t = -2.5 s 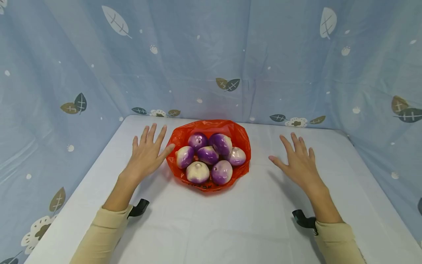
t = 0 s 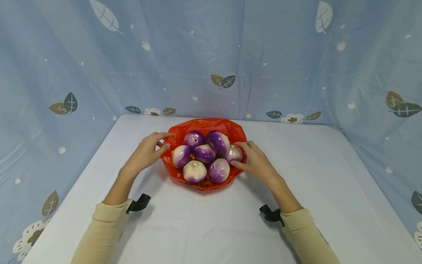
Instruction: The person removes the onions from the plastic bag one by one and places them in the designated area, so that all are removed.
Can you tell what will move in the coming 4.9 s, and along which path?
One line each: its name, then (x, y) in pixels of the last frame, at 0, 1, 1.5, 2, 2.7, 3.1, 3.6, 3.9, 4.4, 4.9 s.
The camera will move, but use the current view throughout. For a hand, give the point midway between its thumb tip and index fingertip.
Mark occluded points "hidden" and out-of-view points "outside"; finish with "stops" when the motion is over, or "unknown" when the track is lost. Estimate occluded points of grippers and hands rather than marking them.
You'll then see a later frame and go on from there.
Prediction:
pale purple and white onion: (233, 154) (234, 154) (233, 155) (235, 155) (240, 151) (242, 151) (243, 151) (246, 151) (248, 151) (250, 148)
right hand: (232, 155) (231, 155) (230, 156) (231, 157) (239, 153) (240, 153) (243, 153) (246, 153) (247, 153) (250, 150)

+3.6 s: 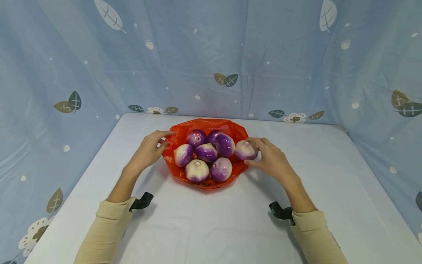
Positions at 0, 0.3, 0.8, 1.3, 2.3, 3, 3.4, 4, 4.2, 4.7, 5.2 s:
pale purple and white onion: (246, 150) (249, 150) (250, 150) (252, 147) (260, 141) (266, 142) stops
right hand: (245, 152) (248, 152) (250, 152) (252, 149) (262, 143) (267, 143) stops

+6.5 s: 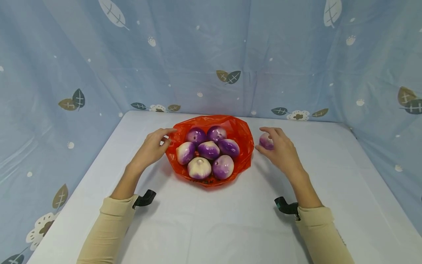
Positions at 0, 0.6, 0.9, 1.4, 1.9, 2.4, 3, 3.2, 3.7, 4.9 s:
dark purple and cream onion: (229, 148) (229, 148) (229, 148) (229, 148) (229, 148) (228, 147) (229, 147) (229, 147) (230, 147) (237, 143)
right hand: (258, 139) (247, 144) (243, 146) (234, 146) (232, 146) (230, 148) (230, 148) (230, 149) (232, 148) (239, 144)

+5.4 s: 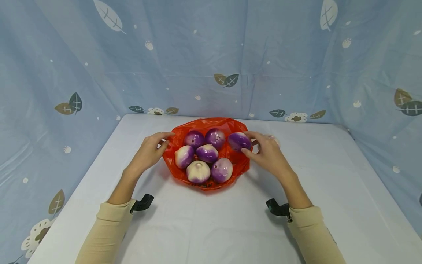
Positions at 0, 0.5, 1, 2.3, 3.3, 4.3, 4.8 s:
dark purple and cream onion: (240, 142) (249, 138) (257, 135) (284, 132) (292, 137) (292, 143) (290, 143)
right hand: (242, 143) (252, 139) (261, 135) (290, 131) (298, 136) (297, 142) (296, 141)

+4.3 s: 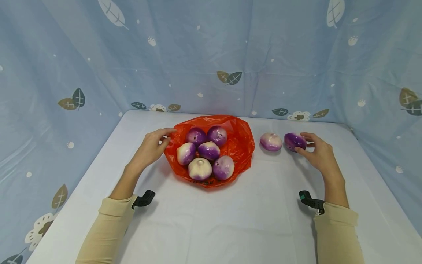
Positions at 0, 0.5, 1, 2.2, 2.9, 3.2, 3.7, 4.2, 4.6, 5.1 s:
right hand: (299, 141) (299, 140) (300, 141) (296, 143) (296, 141) (290, 139) (277, 140) (262, 144) (250, 148) (241, 152)

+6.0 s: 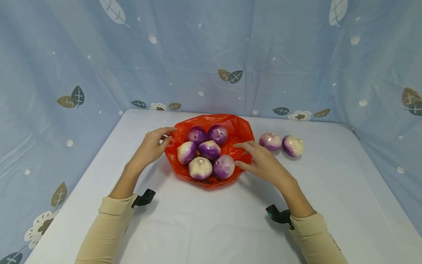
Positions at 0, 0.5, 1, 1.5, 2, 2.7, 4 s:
light purple onion: (224, 167) (224, 167) (224, 167) (224, 167) (224, 168) (225, 167) (232, 162)
right hand: (234, 157) (230, 160) (224, 167) (222, 170) (223, 170) (224, 169) (232, 165)

